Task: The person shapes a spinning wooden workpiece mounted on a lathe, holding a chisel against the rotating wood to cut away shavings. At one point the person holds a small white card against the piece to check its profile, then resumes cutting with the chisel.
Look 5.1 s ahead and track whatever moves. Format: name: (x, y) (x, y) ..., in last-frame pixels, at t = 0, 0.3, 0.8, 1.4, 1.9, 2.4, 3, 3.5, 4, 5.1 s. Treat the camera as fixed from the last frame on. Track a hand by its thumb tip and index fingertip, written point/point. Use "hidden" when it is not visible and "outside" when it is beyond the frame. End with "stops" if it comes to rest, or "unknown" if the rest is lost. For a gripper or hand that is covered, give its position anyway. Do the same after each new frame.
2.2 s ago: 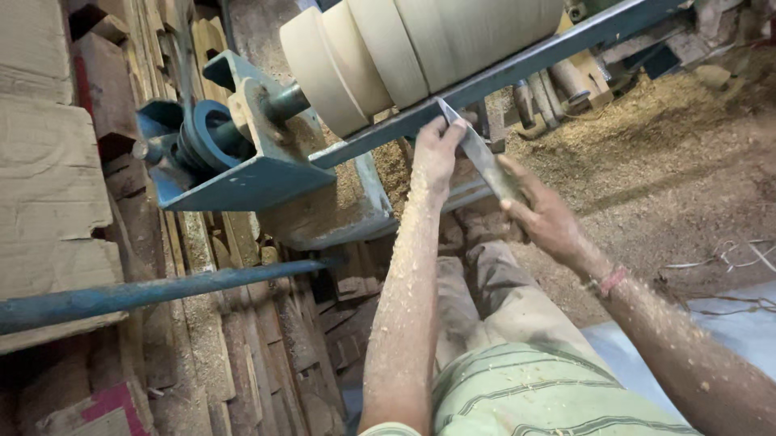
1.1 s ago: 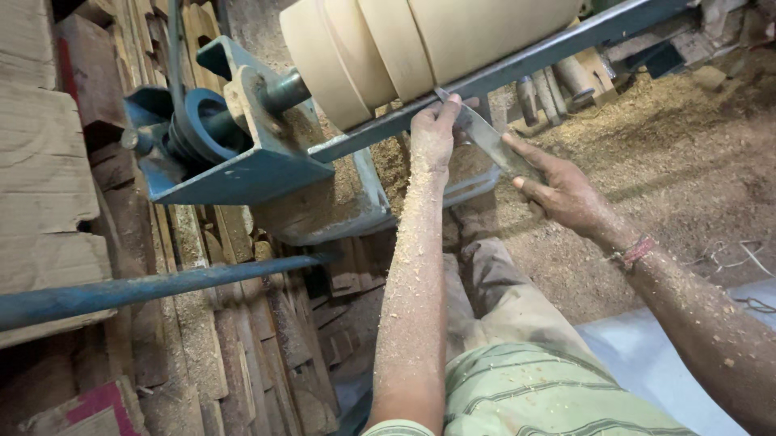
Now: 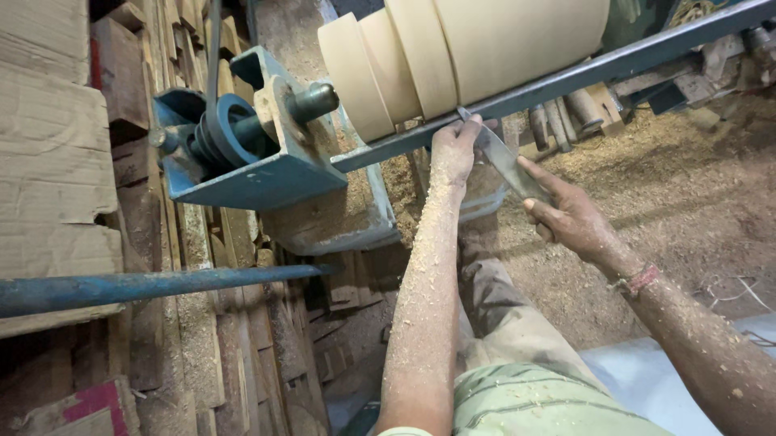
flat pointed steel chisel: (507, 162) (506, 164) (505, 163) (505, 164) (504, 165) (502, 169) (500, 170) (497, 170) (485, 175) (495, 171)
right hand: (525, 208)/(520, 161) (524, 208)/(521, 161) (520, 210)/(518, 162) (519, 210)/(518, 164) (518, 211)/(519, 166) (515, 214)/(517, 166) (509, 215)/(512, 168) (503, 218)/(510, 171) (483, 226)/(495, 179) (494, 223)/(501, 175)

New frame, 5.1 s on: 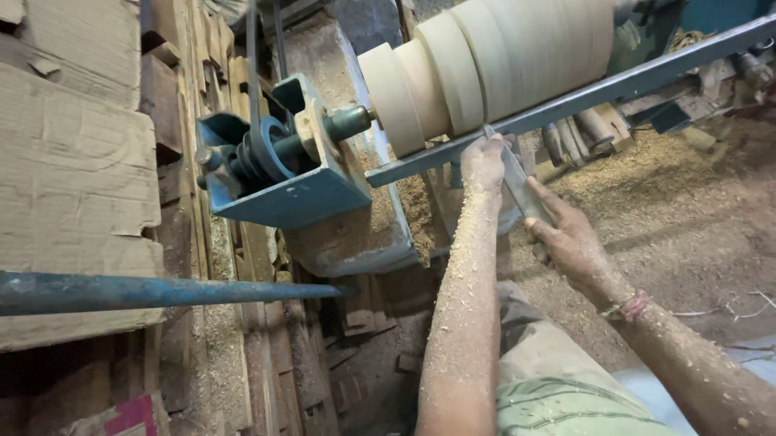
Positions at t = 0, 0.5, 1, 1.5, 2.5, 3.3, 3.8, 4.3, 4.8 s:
flat pointed steel chisel: (518, 184) (517, 184) (564, 252) (543, 141) (537, 153) stops
left hand: (498, 136)/(509, 140) (498, 133)/(510, 136) (444, 298)/(443, 291) (422, 378)/(418, 383) (401, 378)/(391, 388) (405, 395)/(402, 403) (401, 401)/(400, 410) (436, 366)/(434, 374) (452, 362)/(449, 372)
right hand: (526, 227)/(529, 183) (529, 224)/(531, 178) (575, 296)/(582, 268) (536, 144)/(546, 134) (622, 333)/(620, 320) (535, 240)/(529, 222) (587, 271)/(585, 258) (617, 194)/(610, 188) (653, 236)/(642, 224)

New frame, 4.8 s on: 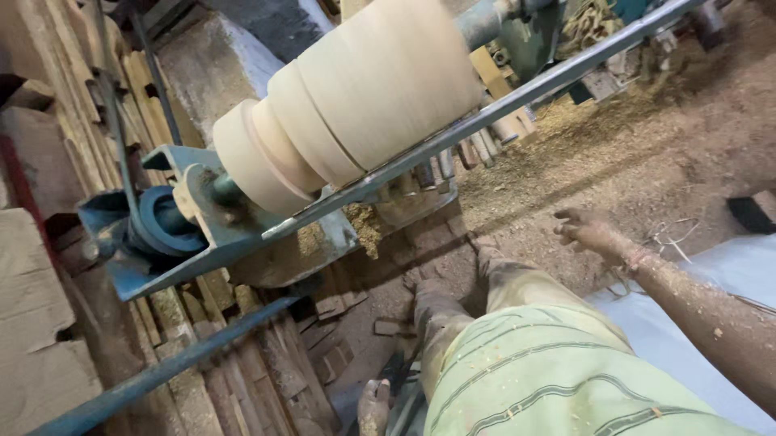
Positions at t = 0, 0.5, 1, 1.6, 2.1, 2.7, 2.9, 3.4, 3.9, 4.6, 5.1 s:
gouge with blue-banded handle: (466, 154) (466, 154) (466, 154) (466, 154) (469, 151) (473, 149) (476, 162) (491, 282) (443, 248) (421, 232) (421, 237)
left hand: (389, 369)/(389, 374) (382, 386)/(385, 397) (367, 367)/(367, 376) (372, 362)/(370, 368) (370, 359)/(371, 364) (387, 384)/(386, 389) (403, 380)/(399, 388) (461, 257)/(468, 256) (411, 211)/(426, 215) (356, 176)/(401, 187) (349, 181)/(395, 192)
right hand: (558, 229)/(553, 213) (540, 120)/(555, 95) (435, 215)/(437, 196) (495, 209)/(495, 195) (456, 152)/(460, 147) (471, 161)/(472, 156) (482, 186)/(479, 185) (519, 319)/(514, 298) (453, 278)/(461, 247) (422, 259)/(438, 245) (425, 266)/(430, 238)

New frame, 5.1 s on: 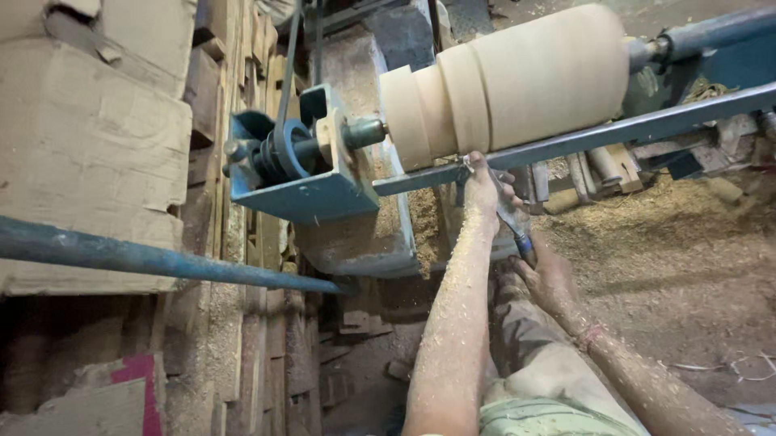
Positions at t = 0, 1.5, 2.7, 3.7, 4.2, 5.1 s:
gouge with blue-banded handle: (518, 230) (513, 231) (533, 225) (515, 227) (522, 227) (535, 226)
left hand: (472, 154)/(506, 181) (463, 150)/(493, 171) (494, 145)/(521, 171) (463, 152)/(492, 177) (480, 152)/(510, 175) (490, 145)/(520, 172)
right hand: (513, 261)/(525, 237) (516, 260)/(525, 234) (537, 258)/(544, 250) (511, 256)/(523, 236) (516, 254)/(526, 227) (529, 257)/(543, 242)

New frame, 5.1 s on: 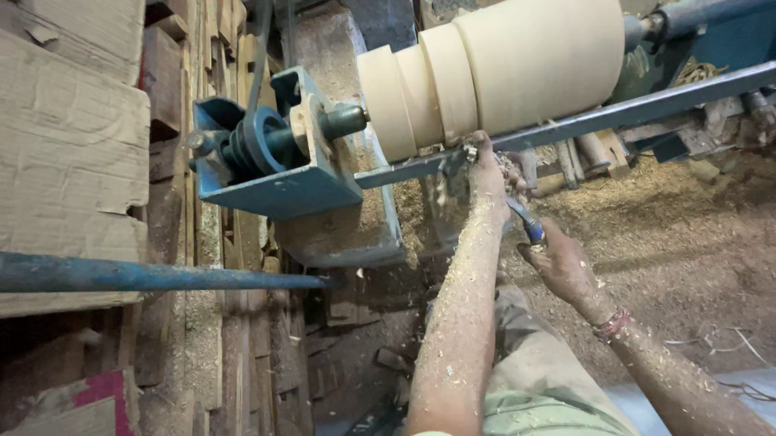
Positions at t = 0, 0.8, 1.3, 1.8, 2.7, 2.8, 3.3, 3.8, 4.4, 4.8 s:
gouge with blue-banded handle: (525, 217) (509, 219) (516, 216) (504, 218) (502, 220) (505, 219) (515, 219) (524, 218) (513, 220) (507, 222)
left hand: (478, 132)/(509, 161) (458, 145)/(487, 161) (442, 172)/(495, 180) (459, 155)/(492, 166) (452, 142)/(492, 167) (462, 140)/(496, 164) (470, 139)/(502, 163) (479, 136)/(502, 153) (463, 138)/(500, 163) (454, 140)/(482, 165)
right hand: (518, 248)/(532, 232) (512, 248)/(522, 227) (534, 245)/(540, 224) (504, 253)/(517, 233) (501, 250)/(512, 222) (503, 252)/(513, 222) (514, 248)/(522, 229) (521, 249)/(531, 227) (511, 248)/(520, 229) (506, 251)/(520, 235)

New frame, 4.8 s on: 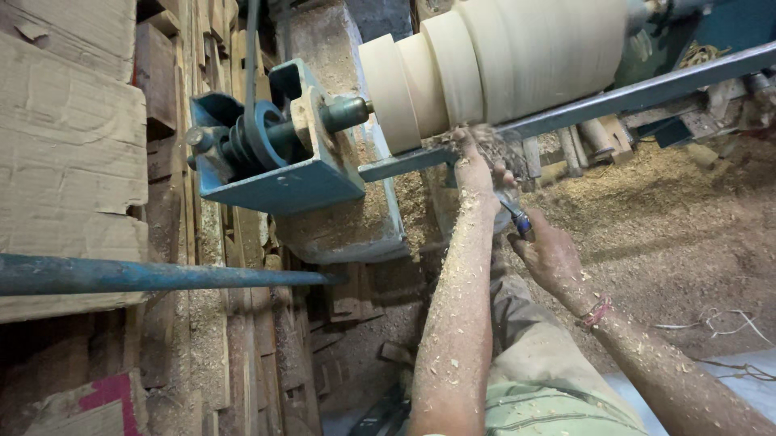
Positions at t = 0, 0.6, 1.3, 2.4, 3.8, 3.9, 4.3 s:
gouge with blue-banded handle: (514, 211) (509, 211) (518, 209) (529, 206) (516, 209) stops
left hand: (459, 129)/(487, 154) (451, 131)/(480, 159) (466, 128)/(506, 153) (484, 123)/(503, 148) (464, 125)/(490, 156) (460, 126)/(489, 154) (456, 125)/(485, 149)

